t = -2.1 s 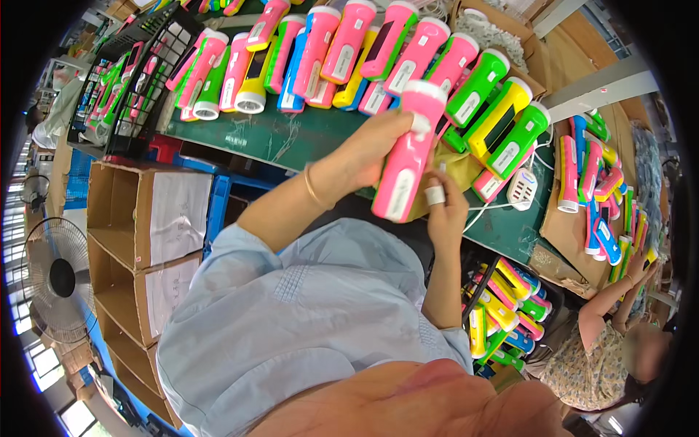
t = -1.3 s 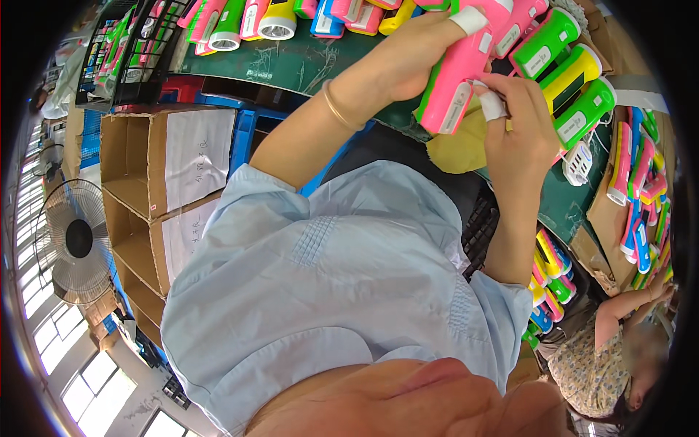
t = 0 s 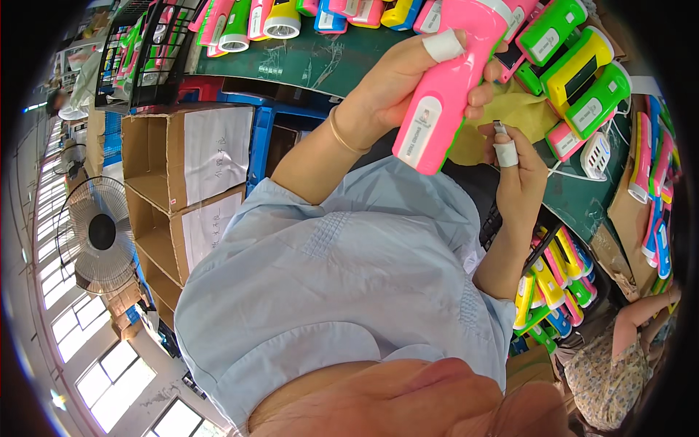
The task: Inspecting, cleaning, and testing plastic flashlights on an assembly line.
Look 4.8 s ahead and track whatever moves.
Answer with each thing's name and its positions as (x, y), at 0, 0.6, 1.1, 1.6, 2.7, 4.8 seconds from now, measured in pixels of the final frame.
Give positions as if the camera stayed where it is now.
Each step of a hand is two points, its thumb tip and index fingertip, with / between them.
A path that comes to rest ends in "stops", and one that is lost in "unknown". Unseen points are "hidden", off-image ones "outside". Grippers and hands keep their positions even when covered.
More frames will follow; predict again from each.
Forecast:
pink and green flashlight: (450, 85) (461, 89) (472, 93) (472, 81) (469, 58) hidden
white charging cable: (499, 129) (494, 125) (514, 125) (499, 88) (539, 132) (516, 116)
left hand: (458, 34)/(497, 51) (484, 61)/(494, 67) (487, 76)/(493, 52) (490, 112)/(478, 50) outside outside
right hand: (499, 135)/(487, 127) (490, 134)/(486, 134) (513, 132)/(501, 132) (502, 96)/(508, 106) (461, 74)/(457, 59) (518, 113)/(505, 107)

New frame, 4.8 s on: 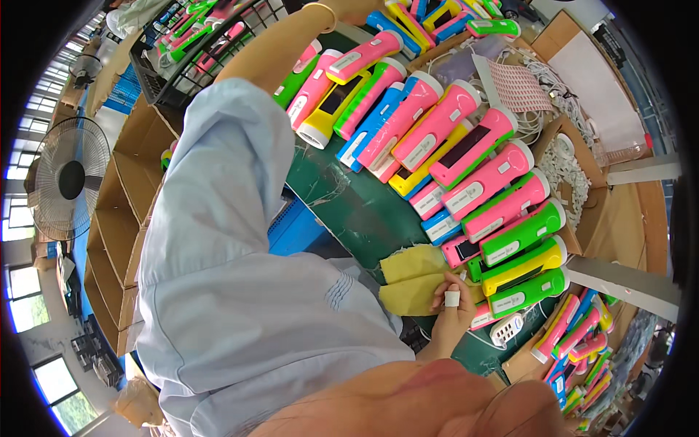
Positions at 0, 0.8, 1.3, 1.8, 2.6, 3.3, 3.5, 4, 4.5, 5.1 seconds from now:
blue and yellow flashlight: (393, 33) (397, 73) (465, 273) (467, 272) (544, 254) hidden hidden hidden hidden hidden
white charging cable: (452, 286) (455, 282) (434, 351) (434, 355) (431, 357) (455, 332) (456, 326) (452, 329) (449, 333) (454, 330)
left hand: (371, 6)/(392, 1) outside (436, 295)/(480, 249) (426, 249)/(466, 249) (478, 214)/(565, 228) unknown
right hand: (454, 285)/(447, 276) (458, 279)/(452, 268) (536, 272)/(529, 245) (512, 291)/(532, 260) (536, 325)/(586, 310) (425, 268)/(423, 259) (429, 260)/(426, 251) (446, 254)/(446, 238) (433, 278)/(431, 267) (422, 284)/(422, 275)

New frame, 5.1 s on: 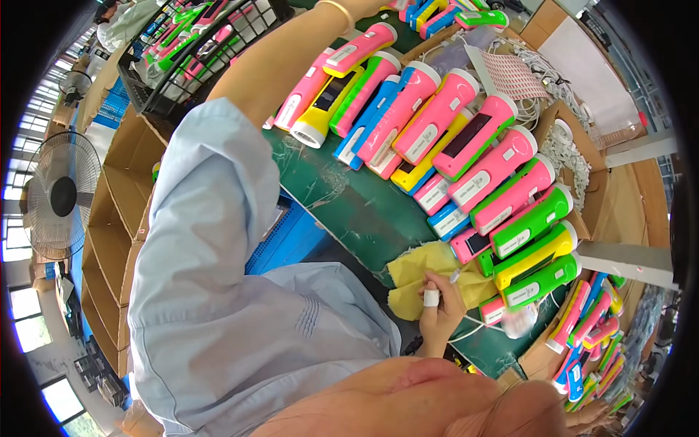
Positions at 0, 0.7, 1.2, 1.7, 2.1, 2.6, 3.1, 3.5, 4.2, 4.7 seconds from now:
pink and yellow flashlight: hidden (422, 312) (431, 281) (415, 304) (390, 339) (417, 296) (421, 290) (415, 296) (417, 364) (448, 404)
white charging cable: (467, 330) (436, 344) (470, 333) (441, 345) (444, 272) (466, 335) (467, 335) (462, 337) (498, 367) (488, 402)
left hand: outside (401, 317)/(431, 306) (464, 255)/(475, 276) (433, 323)/(438, 297) (406, 362)/(414, 343) (449, 293)/(459, 286) (452, 269)/(457, 282) (445, 278)/(452, 286) (434, 378)/(441, 362) (445, 399)/(464, 398)
right hand: (432, 285)/(432, 276) (473, 308)/(477, 295) (447, 285)/(451, 279) (463, 275)/(461, 266) (438, 321)/(428, 294) (434, 292)/(439, 285) (436, 289)/(443, 283) (435, 291)/(439, 286) (538, 381)/(540, 361) (509, 436)/(523, 413)

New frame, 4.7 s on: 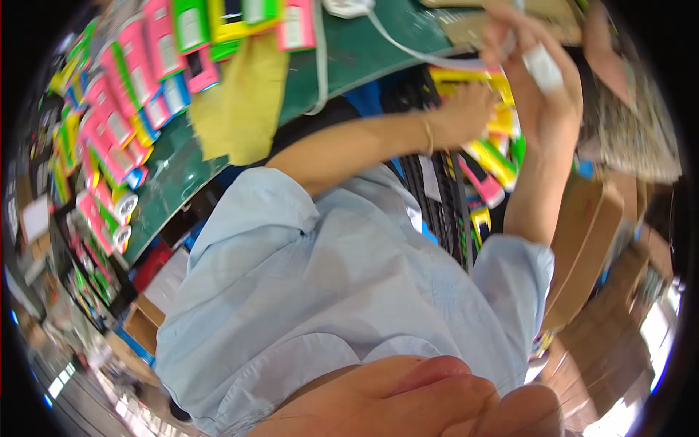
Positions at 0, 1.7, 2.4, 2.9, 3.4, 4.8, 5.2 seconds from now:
yellow and pink flashlight: hidden (222, 122) (208, 120) (205, 118) (205, 118) (225, 133) (235, 128)
white charging cable: (437, 60) (302, 103) (311, 36) (296, 122) (282, 67) (228, 54) (253, 57)
small white switch button: hidden hidden hidden hidden (261, 122) (222, 120) (247, 120)
left hand: (477, 123)/(487, 98) (92, 148)/(92, 137) (95, 103)/(92, 103) (105, 128)/(117, 111) (226, 120)/(235, 115) (231, 135)/(206, 94) (246, 132)/(218, 108)
right hand: (535, 46)/(497, 10) (241, 45)/(252, 38) (248, 74)/(265, 67) (275, 42)/(265, 22) (267, 123)/(259, 111) (230, 115)/(222, 104) (244, 118)/(250, 107)

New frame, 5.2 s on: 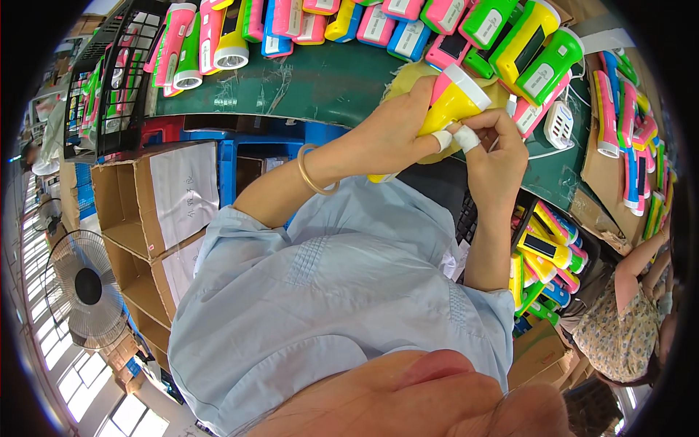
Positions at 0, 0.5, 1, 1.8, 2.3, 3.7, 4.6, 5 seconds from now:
yellow and pink flashlight: (435, 120) (426, 139) (402, 84) (433, 95) (379, 12) (382, 58) (425, 80) (430, 77)
white charging cable: (511, 107) (489, 172) (484, 172) (514, 156) (457, 101) (510, 145) (445, 77) (451, 73)
left hand: (446, 136)/(436, 90) (460, 140)/(459, 130) (420, 47)/(434, 65) (446, 51)/(460, 72) outside (344, 9)/(404, 21) (456, 109)/(432, 51) (449, 102)/(427, 50)
right hand: (452, 124)/(466, 125) (465, 75)/(454, 72) (448, 108)/(438, 88) (452, 123)/(446, 106) (462, 106)/(459, 98) (416, 102)/(424, 82) (460, 89)/(456, 96) (456, 84)/(465, 94)

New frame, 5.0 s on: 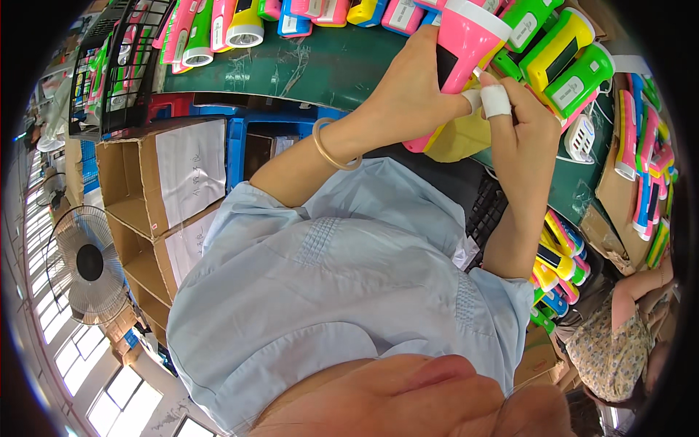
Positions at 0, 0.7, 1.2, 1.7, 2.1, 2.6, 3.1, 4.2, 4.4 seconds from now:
yellow and pink flashlight: (454, 74) (438, 48) (459, 62) (447, 67) (661, 161) hidden hidden hidden hidden
blue and green flashlight: hidden hidden hidden hidden hidden hidden hidden (465, 130) (529, 186)
white charging cable: (481, 76) (491, 173) (546, 167) (554, 167) (589, 164) (625, 148) (552, 169) (492, 182) (496, 164)
left hand: (472, 103)/(453, 46) (443, 21)/(460, 21) (462, 40)/(477, 28) outside/(464, 11) (489, 52)/(526, 81) unknown
right hand: (482, 86)/(490, 97) (494, 107)/(486, 75) (443, 106)/(476, 86) (442, 127)/(469, 96) (652, 166)/(648, 166) (607, 145)/(614, 126) (476, 139)/(485, 143) (505, 120)/(519, 68) (550, 149)/(551, 122)

